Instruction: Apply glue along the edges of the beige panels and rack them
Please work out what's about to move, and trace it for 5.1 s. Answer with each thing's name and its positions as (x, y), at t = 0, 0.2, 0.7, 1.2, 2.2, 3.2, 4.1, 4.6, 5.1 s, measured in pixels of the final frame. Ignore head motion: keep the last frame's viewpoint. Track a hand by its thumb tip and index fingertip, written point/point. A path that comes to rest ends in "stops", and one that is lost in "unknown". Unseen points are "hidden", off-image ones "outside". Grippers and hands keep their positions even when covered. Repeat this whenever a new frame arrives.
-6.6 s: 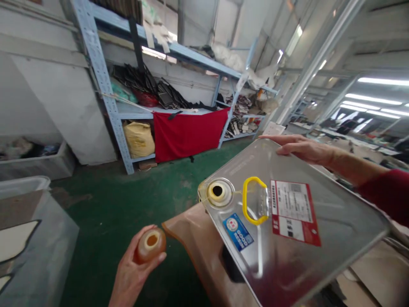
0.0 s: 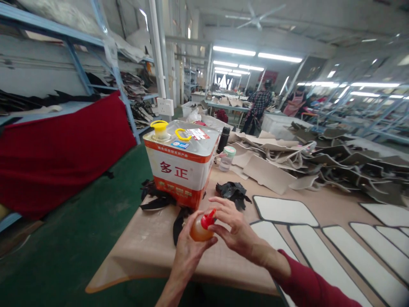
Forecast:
squeeze bottle of amber glue: (201, 229) (191, 244) outside outside hidden hidden hidden hidden hidden
red nozzle cap: (208, 220) (195, 236) (217, 294) hidden hidden hidden hidden hidden hidden
left hand: (217, 235)/(205, 213) (207, 252)/(195, 227) outside/(224, 260) unknown
right hand: (208, 226)/(204, 222) (193, 242)/(195, 236) (204, 299)/(207, 275) unknown

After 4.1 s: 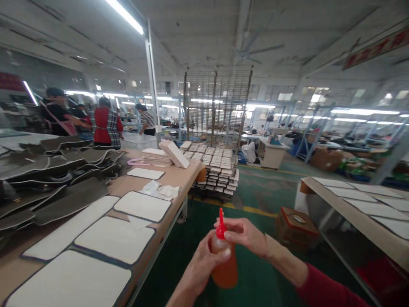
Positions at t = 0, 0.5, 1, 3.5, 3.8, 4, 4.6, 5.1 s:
squeeze bottle of amber glue: (224, 262) (197, 198) (209, 173) (183, 150) stops
red nozzle cap: (221, 228) (195, 185) (207, 166) (179, 147) stops
left hand: (233, 254)/(231, 235) (203, 191)/(195, 190) (212, 169)/(197, 169) (182, 152)/(175, 152) stops
right hand: (228, 234)/(218, 224) (195, 210)/(201, 191) unknown

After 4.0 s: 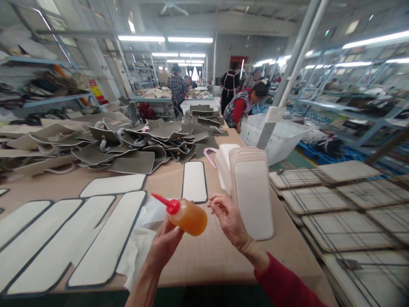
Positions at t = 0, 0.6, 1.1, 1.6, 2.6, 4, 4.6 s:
squeeze bottle of amber glue: (190, 217) (182, 222) (184, 224) (184, 226) (184, 224) (196, 223) (195, 224)
red nozzle cap: (170, 205) (165, 210) (169, 212) (167, 213) (170, 214) (196, 214) (195, 215)
left hand: (182, 221)/(185, 199) (175, 228)/(180, 202) (178, 232)/(182, 203) (176, 233)/(180, 205) (177, 233)/(182, 204) (200, 226)/(191, 215) (154, 235)/(153, 223)
right hand: (211, 206)/(208, 211) (198, 219)/(189, 223) (200, 225)/(198, 230) (202, 225)/(198, 227) (198, 224)/(198, 229) (200, 231)/(202, 220) (206, 236)/(209, 224)

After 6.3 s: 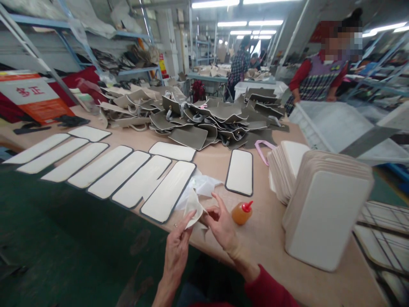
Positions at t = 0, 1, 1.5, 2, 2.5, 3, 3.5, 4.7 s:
squeeze bottle of amber glue: (240, 214) (240, 214) (240, 214) (240, 214) (240, 214) (240, 214) (247, 218) (247, 230)
red nozzle cap: (247, 207) (247, 207) (247, 207) (247, 207) (247, 207) (247, 207) (253, 205) (251, 215)
stained cream fabric scrap: (194, 211) (169, 244) (179, 252) (181, 245) (205, 217) (222, 212) (216, 197) (271, 191)
left hand: (193, 223)/(194, 214) (147, 240)/(163, 229) (183, 236)/(186, 221) (188, 225)/(186, 226) (196, 220)/(194, 212) (210, 214)/(205, 207) (206, 201)/(199, 200) (241, 197)/(243, 197)
right hand: (203, 212)/(211, 192) (192, 234)/(180, 224) (188, 246)/(177, 224) (199, 246)/(180, 224) (229, 219)/(217, 216) (242, 222)/(260, 207) (243, 217)/(249, 201) (239, 234)/(234, 199)

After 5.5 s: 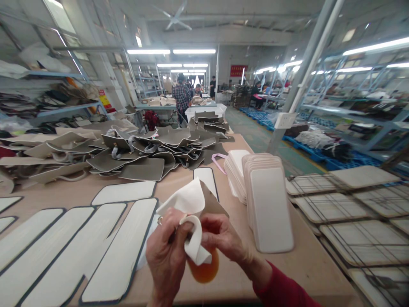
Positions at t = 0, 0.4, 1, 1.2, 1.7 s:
squeeze bottle of amber glue: (204, 263) (198, 273) (204, 285) (208, 285) (213, 266)
red nozzle cap: (196, 233) (191, 230) (188, 239) (191, 239) (206, 235)
stained cream fabric scrap: (195, 211) (195, 215) (197, 223) (202, 225) (198, 224)
left hand: (188, 219)/(192, 228) (182, 211)/(183, 215) (187, 218)/(182, 228) (192, 220)/(189, 227) (195, 219)/(190, 224)
right hand: (198, 239)/(190, 232) (190, 238)/(184, 231) (190, 245)/(184, 250) (193, 245)/(185, 251) (210, 237)/(200, 234)

